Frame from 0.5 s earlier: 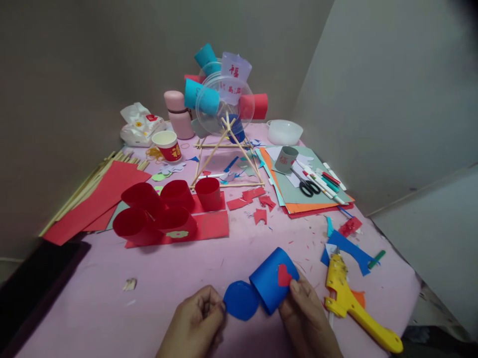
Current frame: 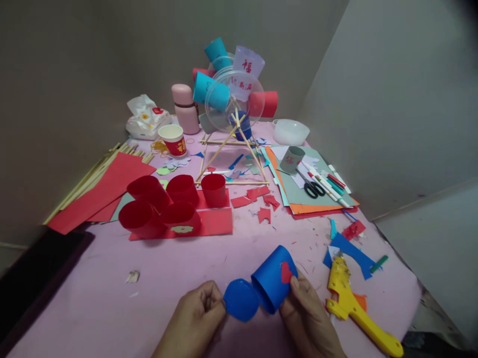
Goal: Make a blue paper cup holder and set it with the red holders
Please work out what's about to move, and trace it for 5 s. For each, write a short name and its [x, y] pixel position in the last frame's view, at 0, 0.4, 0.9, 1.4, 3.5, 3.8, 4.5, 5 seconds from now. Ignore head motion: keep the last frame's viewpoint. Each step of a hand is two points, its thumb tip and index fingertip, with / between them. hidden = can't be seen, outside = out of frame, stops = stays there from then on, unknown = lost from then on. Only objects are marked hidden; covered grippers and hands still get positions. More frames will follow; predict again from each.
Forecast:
blue paper tube with red heart: [274, 279] [273, 280] [271, 278] [266, 289] [234, 288] [234, 291] [243, 290] [231, 295]
blue paper disc: [241, 299] [239, 301] [235, 297] [230, 297] [251, 276] [251, 276] hidden hidden
left hand: [227, 307]/[217, 314] [223, 307]/[213, 315] [221, 305]/[214, 314] [221, 295]/[220, 317] unknown
right hand: [291, 275]/[284, 263] [289, 273]/[282, 261] [284, 280]/[282, 260] [271, 300]/[285, 271] [252, 322]/[262, 269] [255, 322]/[257, 272] [247, 334]/[265, 275] [212, 327]/[222, 258]

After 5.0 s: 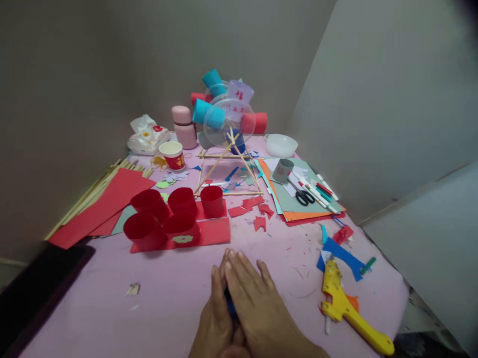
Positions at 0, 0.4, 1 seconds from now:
left hand: [241, 303]/[207, 270] [213, 318]/[172, 280] [196, 314]/[179, 276]
right hand: [214, 332]/[222, 264] [218, 346]/[219, 278] [228, 336]/[214, 282]

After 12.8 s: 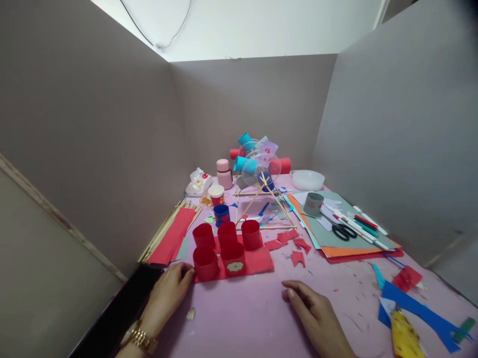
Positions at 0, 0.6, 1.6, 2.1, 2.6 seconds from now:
red paper strip with two holders and flower sticker: [233, 263] [233, 262] [246, 294] [255, 305] [263, 318]
left hand: [195, 269]/[193, 273] [193, 273]/[193, 283] [202, 299]/[198, 298] [212, 284]/[206, 277] [241, 275]/[234, 263]
right hand: [288, 289]/[280, 287] [285, 285]/[280, 284] [284, 304]/[287, 321] [300, 297]/[292, 316] [282, 289]/[272, 313]

